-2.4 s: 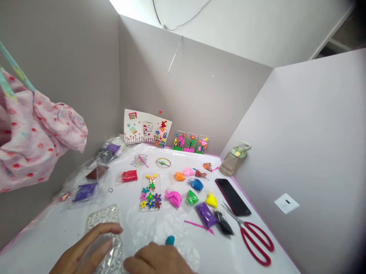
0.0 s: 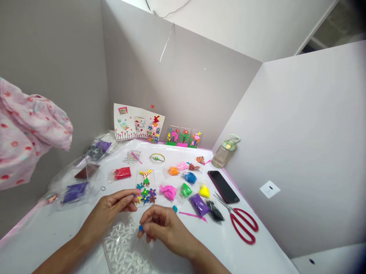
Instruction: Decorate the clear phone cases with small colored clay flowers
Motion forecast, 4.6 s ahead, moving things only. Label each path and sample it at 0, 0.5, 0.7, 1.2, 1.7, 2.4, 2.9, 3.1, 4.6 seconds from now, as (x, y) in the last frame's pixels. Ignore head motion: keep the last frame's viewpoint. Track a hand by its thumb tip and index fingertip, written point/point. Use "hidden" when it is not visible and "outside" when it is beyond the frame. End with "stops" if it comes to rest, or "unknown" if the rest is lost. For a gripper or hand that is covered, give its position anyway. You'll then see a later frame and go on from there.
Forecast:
blue clay lump: (141, 228) (140, 229) (143, 226) (144, 230) (143, 227) (139, 233) (141, 222) stops
small blue clay flower: hidden (130, 199) hidden hidden hidden (126, 215) stops
left hand: (133, 195)/(137, 193) (136, 199)/(136, 197) (135, 199)/(123, 211) (130, 202)/(125, 208) (129, 207)/(123, 214) (124, 212)/(128, 216) (133, 215)/(138, 209) (137, 223)/(142, 224) (138, 217)/(142, 216)
right hand: (139, 230)/(142, 227) (137, 231)/(140, 228) (137, 235)/(141, 227) (141, 221)/(142, 229) (136, 236)/(138, 230) (137, 229)/(139, 233) (142, 219)/(143, 217) stops

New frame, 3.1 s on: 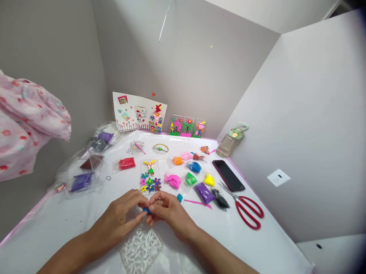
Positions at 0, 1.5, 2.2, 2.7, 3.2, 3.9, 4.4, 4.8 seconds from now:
blue clay lump: (147, 210) (148, 208) (145, 222) stops
left hand: (144, 210)/(148, 212) (143, 205)/(148, 204) (138, 194)/(146, 190) (135, 192)/(128, 204) (136, 194)/(134, 195) (125, 207)/(125, 206) (129, 206)/(128, 208) (128, 205)/(127, 205)
right hand: (147, 207)/(150, 206) (148, 207)/(151, 206) (145, 220)/(147, 217) stops

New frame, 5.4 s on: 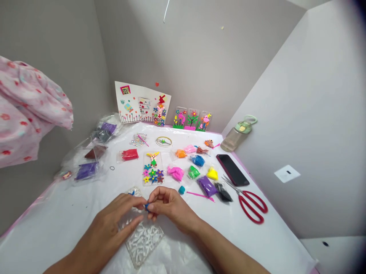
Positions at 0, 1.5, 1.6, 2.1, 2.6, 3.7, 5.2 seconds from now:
clear textured phone case: (141, 234) (141, 234) (141, 234) (137, 226) (126, 239) stops
blue clay lump: (147, 206) (141, 214) hidden hidden hidden hidden (148, 207)
small blue clay flower: (133, 193) (133, 193) (133, 193) (133, 193) (127, 202) (127, 201) (119, 207)
left hand: (140, 213)/(144, 203) (142, 215)/(143, 213) (135, 208)/(132, 209) (120, 205)/(116, 206) (120, 206)/(121, 201) (121, 209)/(123, 204) (115, 209)/(115, 206)
right hand: (145, 209)/(150, 204) (144, 217)/(146, 220) (143, 236)/(145, 235) (152, 207)/(150, 209) (146, 224)/(143, 228) (141, 226)/(142, 229) (143, 215)/(143, 211)

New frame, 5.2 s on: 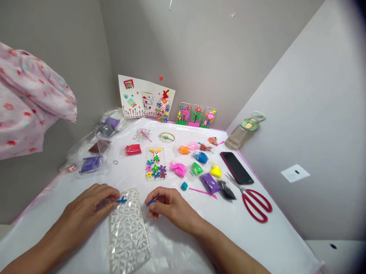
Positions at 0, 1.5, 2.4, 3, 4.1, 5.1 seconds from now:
blue clay lump: (151, 202) (146, 205) (146, 205) (147, 206) (148, 206) (148, 219)
small blue clay flower: (122, 200) (132, 215) (126, 206) (127, 198) hidden hidden
left hand: (118, 202)/(118, 199) (126, 203)/(126, 201) (124, 206)/(126, 206) (125, 194)/(125, 197) (145, 210)/(149, 203) (124, 200)/(130, 191)
right hand: (146, 209)/(146, 205) (145, 209)/(148, 205) (144, 209)/(148, 206) (145, 208)/(148, 206) (145, 205)/(150, 204) (143, 219)/(148, 214)

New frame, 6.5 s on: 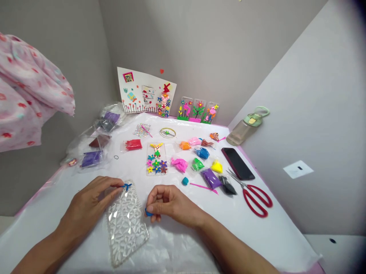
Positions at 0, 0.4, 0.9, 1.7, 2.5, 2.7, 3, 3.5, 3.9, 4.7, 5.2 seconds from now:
blue clay lump: (148, 213) (148, 213) (148, 206) (146, 208) (148, 205) (145, 206) (149, 209) (149, 242) (146, 209) (147, 203) (147, 203)
left hand: (123, 189)/(123, 187) (125, 189)/(124, 189) (123, 189)/(123, 188) (142, 207)/(144, 209) (142, 208)/(145, 207) (140, 208)/(146, 202) (143, 207)/(148, 205) (128, 191)/(129, 190) (127, 196)/(128, 191) (120, 158)/(120, 166) (120, 163)/(123, 172)
right hand: (144, 212)/(149, 209) (145, 213)/(149, 209) (146, 207)/(149, 204) (144, 214)/(150, 205) (148, 204)/(150, 204) (143, 211)/(147, 207) (144, 206)/(146, 210) (139, 245)/(146, 246) (141, 223)/(145, 212) (144, 213)/(147, 206) (143, 210)/(146, 206)

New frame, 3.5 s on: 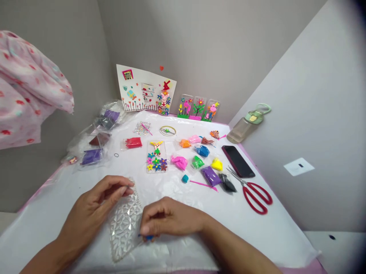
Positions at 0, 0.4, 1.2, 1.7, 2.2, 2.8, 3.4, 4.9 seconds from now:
blue clay lump: (149, 237) (146, 206) (147, 200) (146, 200) (147, 200) (147, 203) (147, 202) hidden
left hand: (128, 188)/(129, 187) (126, 193)/(127, 188) (119, 155)/(119, 163) (120, 161)/(123, 169) (123, 166)/(124, 171) (129, 175)/(133, 179) (130, 177)/(131, 182) (148, 196)/(157, 202)
right hand: (139, 241)/(145, 241) (140, 219)/(145, 209) (143, 209)/(146, 203) (143, 207)/(146, 203) (143, 208)/(146, 204) (143, 211)/(146, 205) (143, 210)/(146, 205) (193, 156)/(188, 154)

